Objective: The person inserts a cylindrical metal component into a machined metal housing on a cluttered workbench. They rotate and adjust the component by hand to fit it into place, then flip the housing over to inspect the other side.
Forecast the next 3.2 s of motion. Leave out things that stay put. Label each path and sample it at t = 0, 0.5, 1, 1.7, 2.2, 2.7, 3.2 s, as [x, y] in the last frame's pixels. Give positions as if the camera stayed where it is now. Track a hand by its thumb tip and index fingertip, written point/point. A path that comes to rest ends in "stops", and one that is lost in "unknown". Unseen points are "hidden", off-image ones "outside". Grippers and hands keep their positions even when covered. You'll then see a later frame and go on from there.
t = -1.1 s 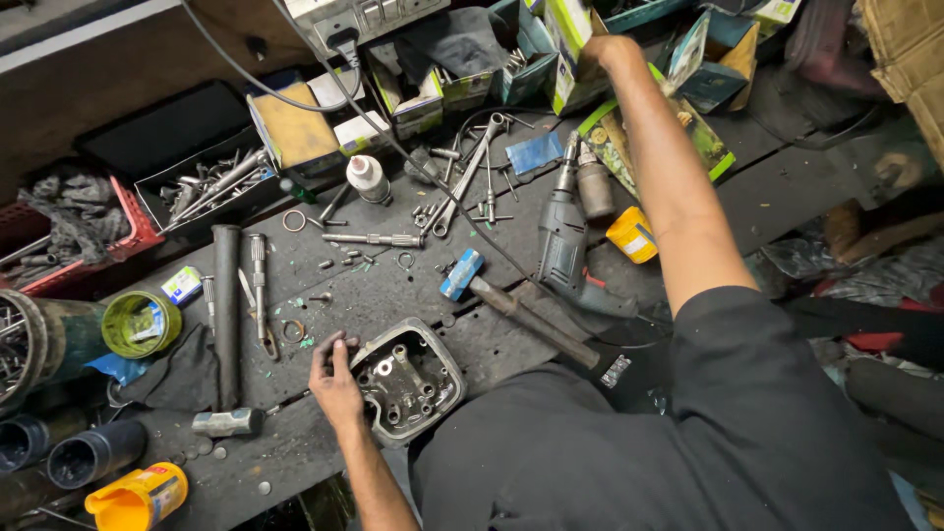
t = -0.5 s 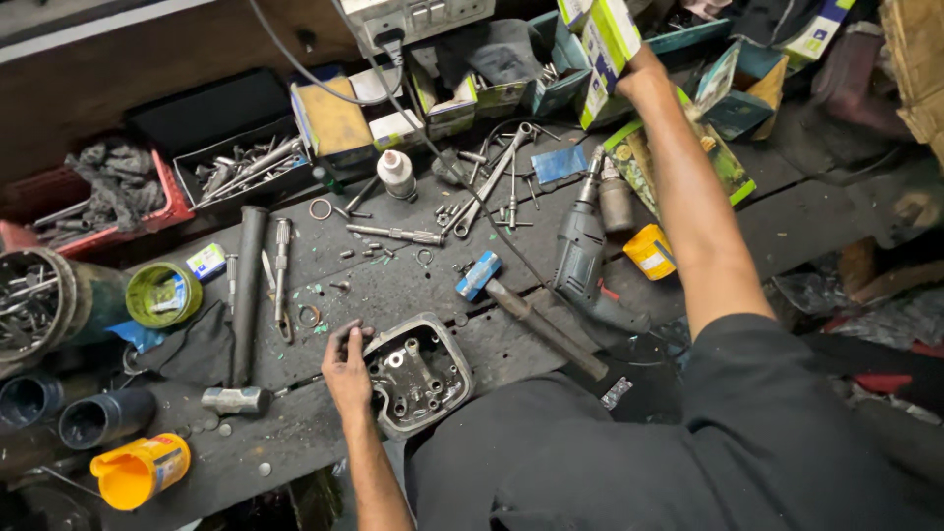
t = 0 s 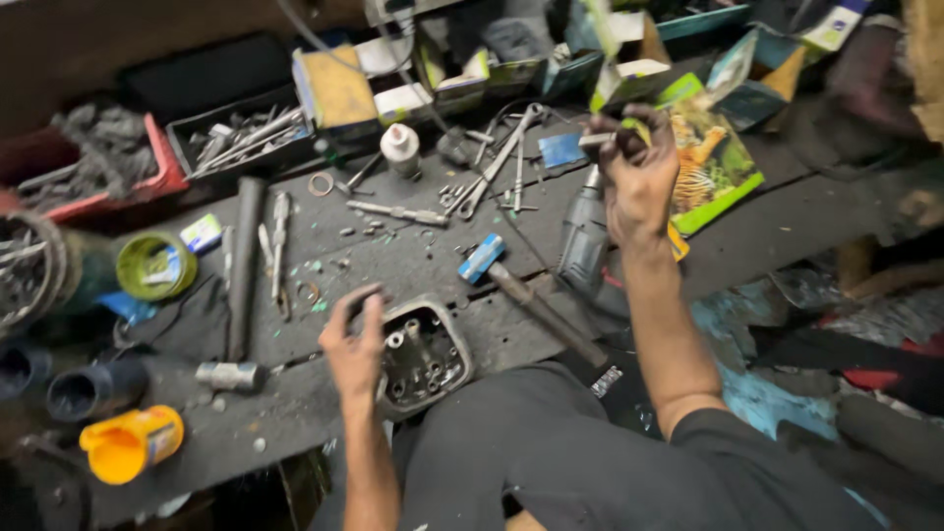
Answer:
machined metal cylinder head housing: [422, 358] [422, 358] [422, 358] [422, 358] [428, 371] [456, 352] [465, 353]
small cylindrical metal sleeve: [599, 140] [490, 275] [415, 307] [332, 401] [349, 390] [381, 358] [360, 379]
left hand: [377, 300]/[375, 289] [479, 291]/[469, 266] [423, 318]/[415, 301] [334, 408]/[326, 392] [348, 395]/[342, 380] [382, 364]/[378, 346] [374, 388]/[365, 371]
right hand: [607, 141]/[631, 113] [506, 267]/[488, 259] [443, 278]/[444, 280] [366, 271]/[360, 249] [383, 349]/[375, 334] [436, 320]/[428, 311] [431, 321]/[423, 314]

